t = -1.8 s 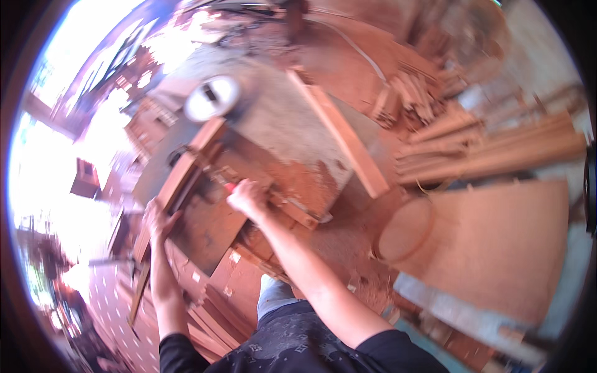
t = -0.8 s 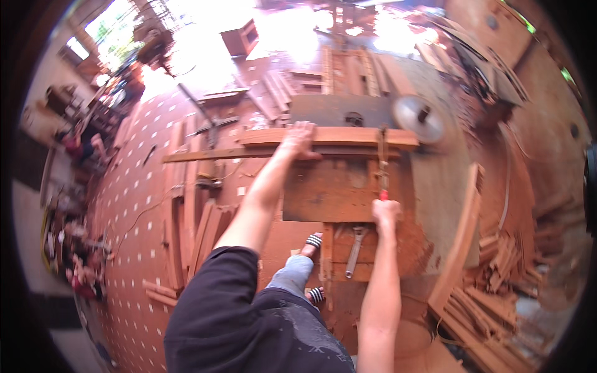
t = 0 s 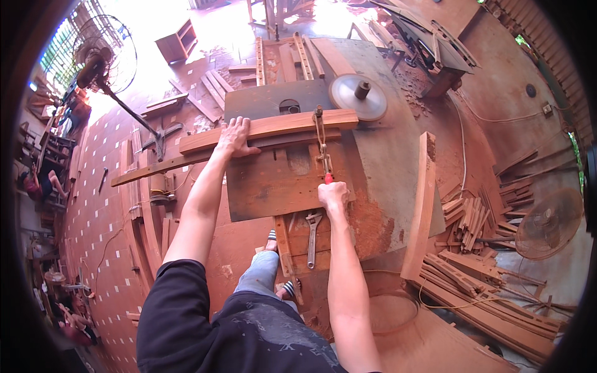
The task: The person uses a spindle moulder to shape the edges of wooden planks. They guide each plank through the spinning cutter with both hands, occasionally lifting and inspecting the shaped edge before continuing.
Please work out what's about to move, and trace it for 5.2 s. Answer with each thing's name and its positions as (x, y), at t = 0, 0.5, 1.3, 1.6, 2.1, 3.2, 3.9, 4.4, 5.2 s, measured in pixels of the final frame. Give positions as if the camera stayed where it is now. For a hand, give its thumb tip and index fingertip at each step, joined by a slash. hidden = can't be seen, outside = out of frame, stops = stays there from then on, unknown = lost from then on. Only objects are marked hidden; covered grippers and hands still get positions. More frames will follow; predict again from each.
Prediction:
right hand: (326, 186)/(330, 191) (323, 186)/(327, 190) (324, 188)/(329, 194) (329, 199)/(330, 203) (328, 195)/(331, 198) (327, 183)/(331, 188) stops

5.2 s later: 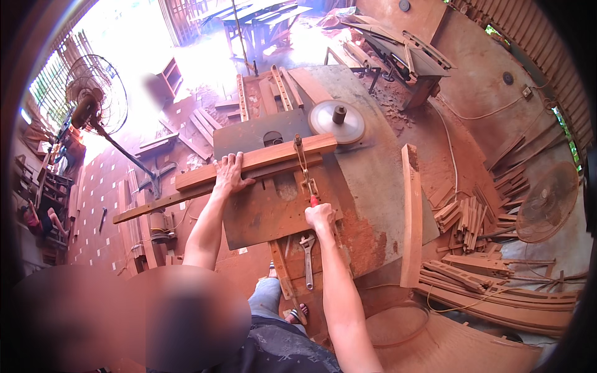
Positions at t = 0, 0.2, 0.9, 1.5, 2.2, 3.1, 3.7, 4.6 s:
right hand: (312, 209)/(316, 213) (315, 220)/(320, 223) (314, 207)/(318, 211) (311, 204)/(316, 208) (305, 201)/(309, 208) stops

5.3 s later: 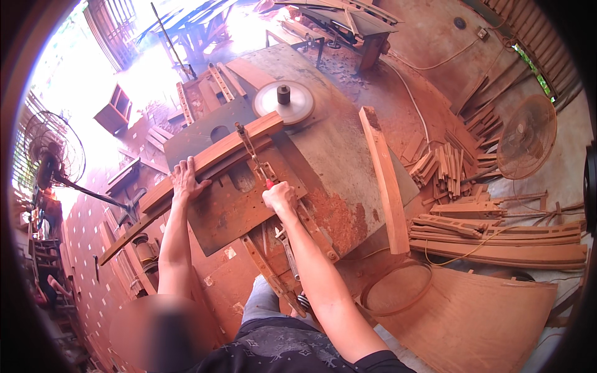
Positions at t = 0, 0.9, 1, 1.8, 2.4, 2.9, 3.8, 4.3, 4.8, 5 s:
long reddish wooden plank: hidden (210, 156) (210, 156) (176, 194) (176, 194) (196, 164) (209, 155) (211, 154) (207, 157) (211, 151)
sliding metal table with fence: (229, 186) (229, 186) (229, 185) (241, 207) (232, 190) (229, 188) (228, 185) (230, 183) (227, 186) (230, 181)
toggle clamp with red handle: (257, 160) (257, 159) (257, 158) (278, 182) (268, 162) (261, 162) (258, 158) (258, 158) (254, 158) (258, 155)
right hand: (268, 191)/(275, 195) (267, 186)/(275, 193) (267, 186)/(276, 193) (292, 213)/(300, 214) (282, 193)/(287, 197) (278, 190)/(286, 193) (270, 185)/(278, 191) (267, 189)/(274, 192) (266, 189)/(272, 192) (268, 184)/(273, 191)

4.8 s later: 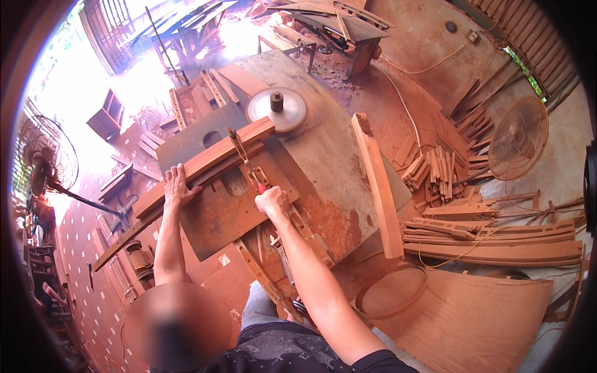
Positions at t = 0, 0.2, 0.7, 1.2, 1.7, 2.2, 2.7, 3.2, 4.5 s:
long reddish wooden plank: (202, 163) (206, 157) (204, 159) (204, 158) (204, 155) (202, 154) (200, 149) (199, 146) (161, 224)
sliding metal table with fence: (223, 193) (226, 188) (223, 188) (222, 187) (222, 184) (220, 182) (217, 178) (216, 174) (226, 228)
toggle clamp with red handle: (250, 165) (254, 162) (251, 162) (250, 160) (249, 157) (247, 154) (242, 150) (242, 147) (276, 192)
left hand: (201, 188)/(180, 162) (201, 186)/(181, 161) (200, 186)/(181, 161) (200, 185)/(181, 159) (199, 183)/(180, 157) (198, 180)/(179, 155) (195, 176)/(177, 151) (195, 171)/(176, 147) (169, 235)/(153, 226)
right hand: (262, 196)/(268, 199) (264, 191)/(269, 198) (262, 190)/(268, 198) (260, 188)/(267, 196) (259, 186)/(266, 194) (256, 180)/(264, 191) (251, 177)/(259, 184) (251, 176)/(258, 182) (299, 217)/(307, 215)

